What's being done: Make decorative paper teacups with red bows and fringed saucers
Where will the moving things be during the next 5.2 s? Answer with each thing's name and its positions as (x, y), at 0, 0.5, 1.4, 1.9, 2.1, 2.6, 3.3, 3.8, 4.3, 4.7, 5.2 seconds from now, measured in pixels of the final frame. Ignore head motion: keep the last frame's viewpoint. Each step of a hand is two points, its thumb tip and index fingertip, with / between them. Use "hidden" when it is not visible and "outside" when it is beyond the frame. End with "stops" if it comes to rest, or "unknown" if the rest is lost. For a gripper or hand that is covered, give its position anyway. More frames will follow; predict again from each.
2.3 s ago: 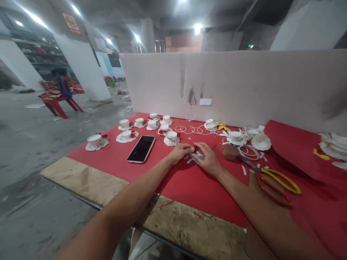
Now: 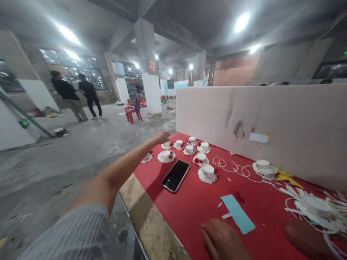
white paper teacup with red bow and fringed saucer: (167, 144) (166, 145) (234, 187) (269, 201) (284, 198) (306, 178) (310, 190) (313, 183) (332, 187) (332, 182) (338, 189)
left hand: (170, 141)/(172, 138) (172, 139)/(170, 138) (226, 200)/(237, 189) (260, 220)/(279, 213) (281, 218)/(307, 214) (298, 148)/(294, 150) (333, 175)/(319, 180) (323, 164)/(309, 171) (326, 162)/(323, 167) (325, 167)/(314, 172) (334, 170)/(328, 172)

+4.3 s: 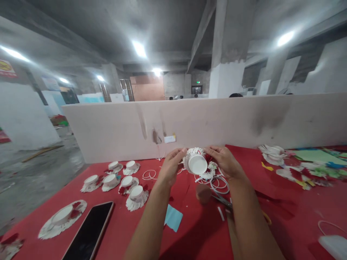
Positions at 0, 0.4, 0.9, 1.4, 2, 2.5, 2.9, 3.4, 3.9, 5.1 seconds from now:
white paper teacup with red bow and fringed saucer: (196, 162) (196, 158) (197, 162) (201, 151) (198, 153) (200, 151) (197, 149) (195, 143) (187, 147) (194, 151)
left hand: (187, 150)/(190, 152) (189, 153)/(188, 157) (190, 154)/(190, 155) (188, 150)/(191, 152) (185, 150)/(187, 152) (187, 153)/(188, 152) (185, 152)/(186, 154) (182, 152)/(185, 152) (181, 151)/(180, 151) (183, 150)/(185, 152)
right hand: (204, 149)/(203, 155) (206, 147)/(204, 150) (206, 148)/(204, 153) (210, 144)/(210, 145) (207, 147)/(206, 148) (207, 146)/(204, 147) (205, 146)/(204, 147) (203, 144)/(205, 146) (197, 146)/(195, 147) (203, 144)/(200, 142)

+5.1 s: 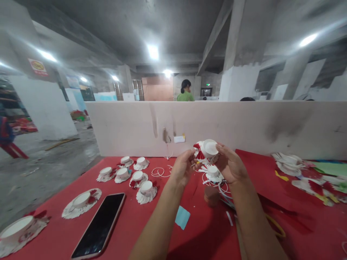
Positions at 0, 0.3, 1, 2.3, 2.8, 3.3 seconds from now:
left hand: (196, 150)/(198, 151) (195, 149)/(194, 147) (201, 158)/(197, 145) (200, 159)/(198, 144) (196, 156)/(196, 147) (195, 155)/(196, 148)

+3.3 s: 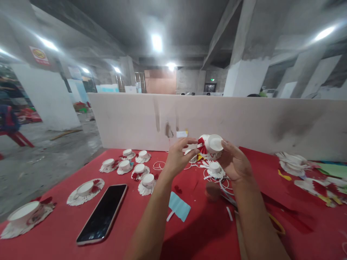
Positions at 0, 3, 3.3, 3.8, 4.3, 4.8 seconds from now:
white paper teacup with red bow and fringed saucer: (212, 146) (112, 156) stops
white paper teacup with red bow and wide fringed saucer: (86, 191) (86, 191) (86, 191) (86, 191) (86, 191) (95, 184)
left hand: (198, 150)/(200, 143) (98, 171)/(98, 164) (40, 214)/(48, 194) (40, 217)/(45, 203) (96, 190)/(95, 180) (99, 185)/(99, 172)
right hand: (222, 141)/(217, 137) outside outside outside outside outside

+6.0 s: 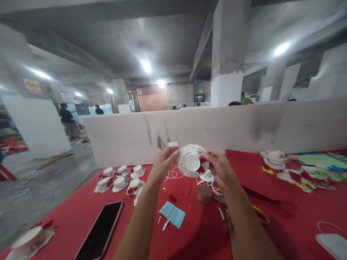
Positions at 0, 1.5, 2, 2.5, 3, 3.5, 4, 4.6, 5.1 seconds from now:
white paper teacup with red bow and wide fringed saucer: (191, 160) (189, 173) (225, 150) (188, 164) (188, 177) (182, 171) (180, 175) (184, 172) (184, 173)
left hand: (179, 152)/(181, 150) (184, 158)/(185, 163) (185, 157)/(184, 154) (181, 156)/(183, 159) (184, 161)/(183, 166) (178, 160)/(178, 163) (178, 161)/(178, 165) stops
right hand: (202, 154)/(200, 155) (195, 158)/(195, 160) (234, 147)/(233, 147) (196, 156)/(192, 155) (191, 161)/(190, 164) (189, 160)/(188, 161) (187, 162)/(185, 162) (190, 160)/(188, 160) (188, 160)/(188, 160)

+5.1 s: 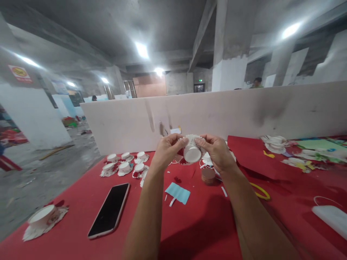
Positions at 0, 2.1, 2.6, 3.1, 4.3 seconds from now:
white paper teacup with red bow and wide fringed saucer: (192, 150) (160, 200) (162, 200) (159, 201) (178, 222)
left hand: (188, 139)/(187, 144) (153, 193)/(153, 189) (154, 192)/(156, 188) (153, 193)/(155, 190) (170, 202)/(170, 205)
right hand: (196, 138)/(194, 139) (269, 192)/(270, 189) (269, 194)/(266, 191) (275, 191)/(268, 191) (184, 203)/(184, 199)

